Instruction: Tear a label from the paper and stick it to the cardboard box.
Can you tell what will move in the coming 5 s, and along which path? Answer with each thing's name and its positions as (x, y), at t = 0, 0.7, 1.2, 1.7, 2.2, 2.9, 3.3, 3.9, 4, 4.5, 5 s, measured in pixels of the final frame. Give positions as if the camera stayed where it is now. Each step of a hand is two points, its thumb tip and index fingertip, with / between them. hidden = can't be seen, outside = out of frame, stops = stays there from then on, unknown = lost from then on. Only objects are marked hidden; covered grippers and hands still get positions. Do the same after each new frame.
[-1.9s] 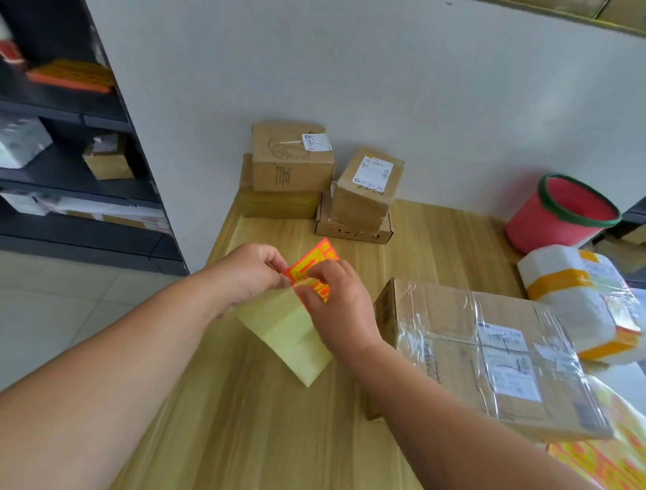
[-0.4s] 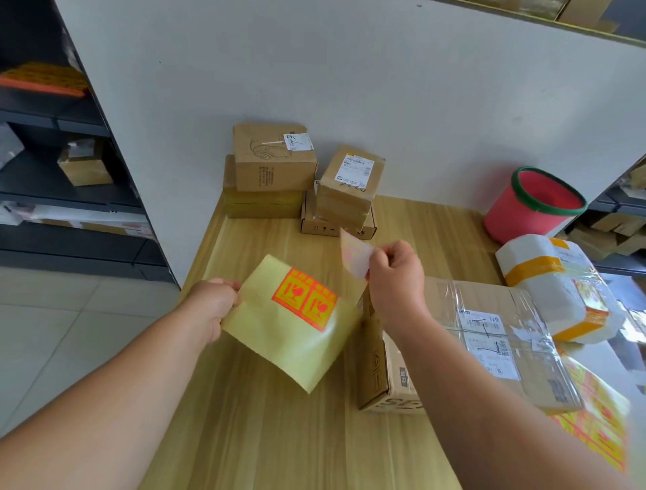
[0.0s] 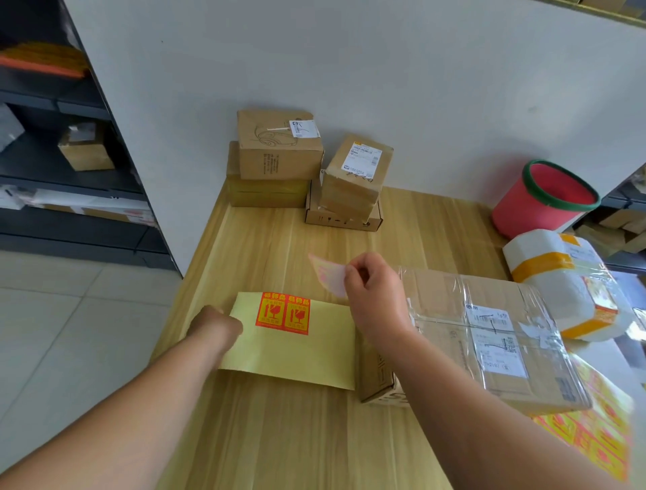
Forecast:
yellow label backing sheet: (293, 341) (309, 340) stops
red and yellow fragile label: (329, 275) (337, 276) (394, 295) (445, 311) (484, 308) (478, 322) (469, 326) (464, 327) (462, 327) (470, 323) (513, 184)
left hand: (232, 329)/(227, 325) (353, 286)/(352, 286) (450, 300)/(453, 308) (521, 322)/(523, 325) (494, 345)/(482, 330) (526, 347)/(515, 327) (537, 341)/(525, 320) (550, 338)/(538, 308) (548, 342)/(534, 308) (591, 367)/(560, 325) (597, 404)/(562, 347)
right hand: (353, 267)/(347, 274) (375, 302)/(372, 302) (479, 298)/(476, 306) (544, 323)/(540, 334) (576, 329)/(580, 334) (562, 329)/(560, 337) (551, 327)/(548, 335) (552, 337)/(543, 315) (553, 339)/(542, 313) (567, 355)/(555, 323) (579, 388)/(559, 350)

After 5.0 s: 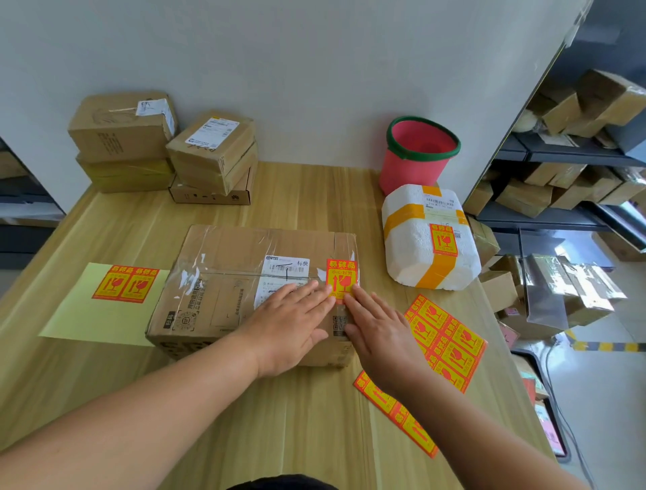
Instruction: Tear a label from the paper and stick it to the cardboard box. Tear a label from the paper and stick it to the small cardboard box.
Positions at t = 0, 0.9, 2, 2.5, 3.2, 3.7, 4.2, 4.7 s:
large SF cardboard box: (257, 291) (271, 291) (319, 174) (322, 163) (329, 164) stops
small taped cardboard box: (212, 151) (212, 151) (212, 151) (212, 151) (212, 151) (208, 152) (226, 222) (266, 308)
left hand: (331, 330)/(338, 284) (224, 334)/(179, 275) (279, 183)/(265, 150) (287, 170)/(280, 139) (209, 142)/(182, 122) (178, 138)/(181, 151) (200, 246)/(194, 252) (240, 335)/(224, 316)
right hand: (344, 321)/(345, 288) (326, 346)/(343, 306) (370, 200)/(383, 178) (366, 179)/(379, 153) (224, 150)/(239, 130) (213, 152)/(218, 152) (243, 248)/(247, 224) (285, 345)/(294, 324)

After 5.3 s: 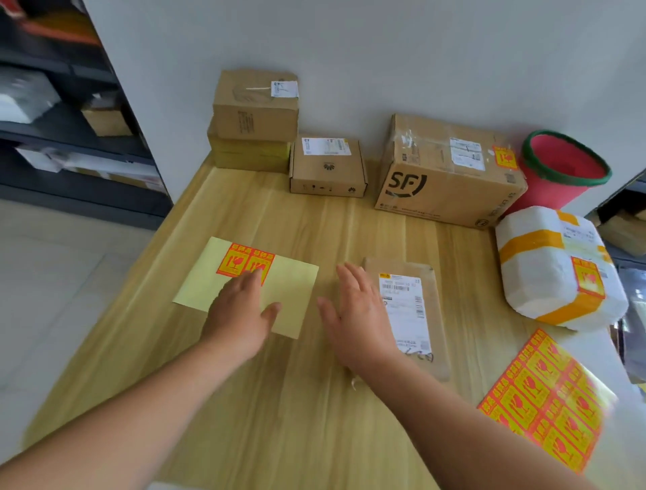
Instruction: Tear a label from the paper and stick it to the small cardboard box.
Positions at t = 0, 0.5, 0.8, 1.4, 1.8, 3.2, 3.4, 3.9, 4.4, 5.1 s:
yellow label backing sheet: (264, 288) (247, 290) (241, 292) (249, 262) (251, 241) (268, 257) (284, 265) (276, 283) stops
red and yellow fragile label: (235, 260) (235, 260) (235, 260) (235, 260) (235, 260) (310, 235) (337, 239) (326, 250) (342, 241) (390, 287)
left hand: (278, 297)/(255, 262) (233, 296)/(226, 260) (236, 300)/(229, 265) (202, 220)/(211, 221) (204, 210)/(208, 208) (230, 219)/(239, 204) (221, 228)/(231, 217) (264, 240)/(269, 238) (332, 241)/(324, 245) (392, 266)/(398, 269)
right hand: (320, 293)/(340, 257) (286, 277)/(314, 258) (270, 284)/(291, 261) (271, 236)/(279, 210) (276, 213)/(308, 171) (311, 218)/(300, 222) (345, 218)/(334, 221) (327, 228)/(319, 236) (330, 242)/(323, 244) (422, 283)/(422, 290)

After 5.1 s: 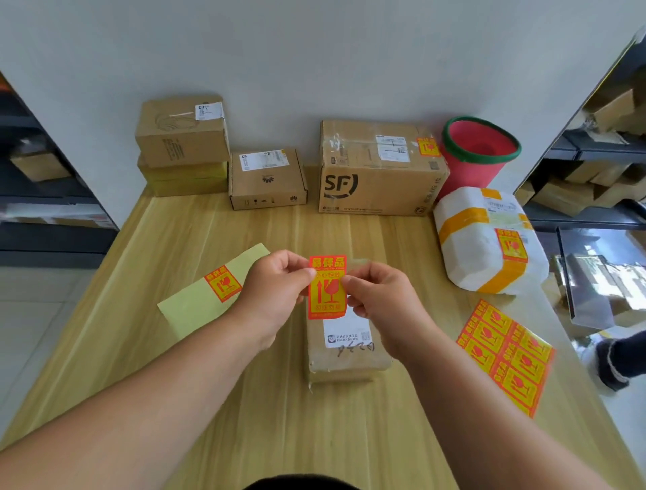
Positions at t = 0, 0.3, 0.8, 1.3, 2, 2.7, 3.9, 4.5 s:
red and yellow fragile label: (327, 287) (335, 313) (327, 340) (322, 341) (323, 343) (327, 343) (414, 242) (414, 242)
small taped cardboard box: (346, 325) (346, 325) (346, 325) (346, 325) (346, 325) (346, 325) (405, 247) (417, 233)
left hand: (311, 268)/(314, 270) (317, 297)/(319, 296) (311, 330)/(309, 320) (308, 331)/(301, 315) (304, 329)/(303, 315) (319, 373)/(310, 340) (400, 286)/(392, 268) (419, 257)/(412, 246)
right hand: (343, 279)/(344, 286) (349, 304)/(351, 310) (345, 331)/(343, 337) (336, 338)/(334, 338) (340, 337)/(336, 333) (335, 353)/(334, 333) (423, 292)/(442, 262) (448, 264)/(453, 239)

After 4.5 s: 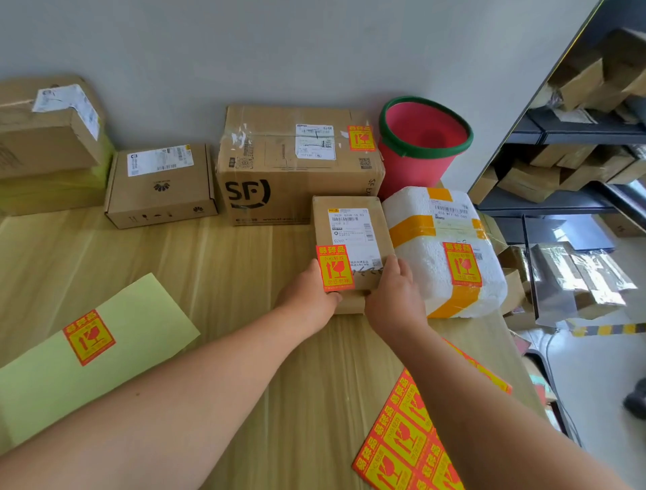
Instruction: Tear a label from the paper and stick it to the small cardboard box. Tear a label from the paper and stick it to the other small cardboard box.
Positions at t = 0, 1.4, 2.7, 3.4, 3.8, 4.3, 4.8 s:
small cardboard box with headset drawing: (48, 126) (48, 126) (224, 378) (184, 470) (185, 427) stops
left hand: (340, 291)/(333, 275) outside outside/(189, 472) outside/(20, 439) (77, 456)/(69, 378) (8, 390)/outside outside
right hand: (379, 296)/(388, 261) (24, 131)/(69, 112) (250, 404)/(271, 373) outside/(207, 456) (207, 468)/(241, 375) (1, 460)/(67, 357) outside/(44, 363)

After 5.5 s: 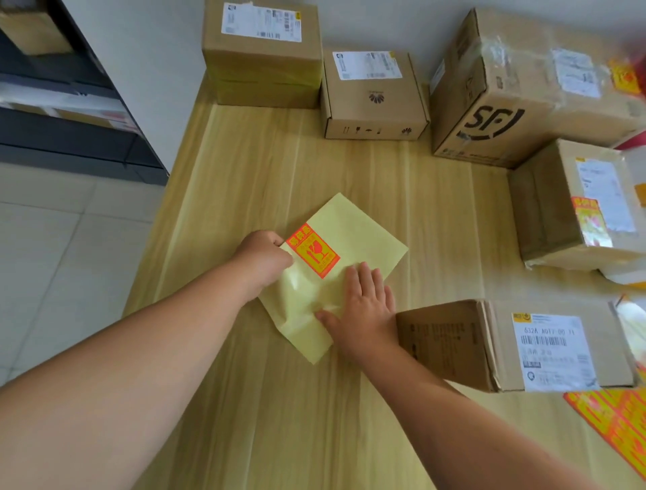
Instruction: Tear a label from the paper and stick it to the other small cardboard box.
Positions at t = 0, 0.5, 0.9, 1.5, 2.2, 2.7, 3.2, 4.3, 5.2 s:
yellow label backing sheet: (328, 273) (318, 288) (319, 293) (313, 284) (281, 281) stops
red and yellow fragile label: (313, 250) (322, 246) (351, 243) (407, 236) (471, 279) (575, 289) (613, 301) (560, 317) (557, 321)
small cardboard box with headset drawing: (520, 346) (520, 346) (520, 346) (520, 346) (520, 346) (520, 346) (520, 346) (538, 357) (536, 356)
left hand: (290, 259)/(293, 252) (319, 253)/(316, 252) (315, 258)/(326, 260) (266, 280)/(255, 260) (535, 281)/(523, 282) outside outside (586, 352)/(576, 304) (582, 352)/(575, 304)
right hand: (318, 304)/(352, 260) (316, 245)/(316, 239) (342, 242)/(334, 251) (449, 231)/(431, 240) (536, 264)/(511, 273) outside outside (630, 331)/(633, 342) (624, 331)/(635, 343)

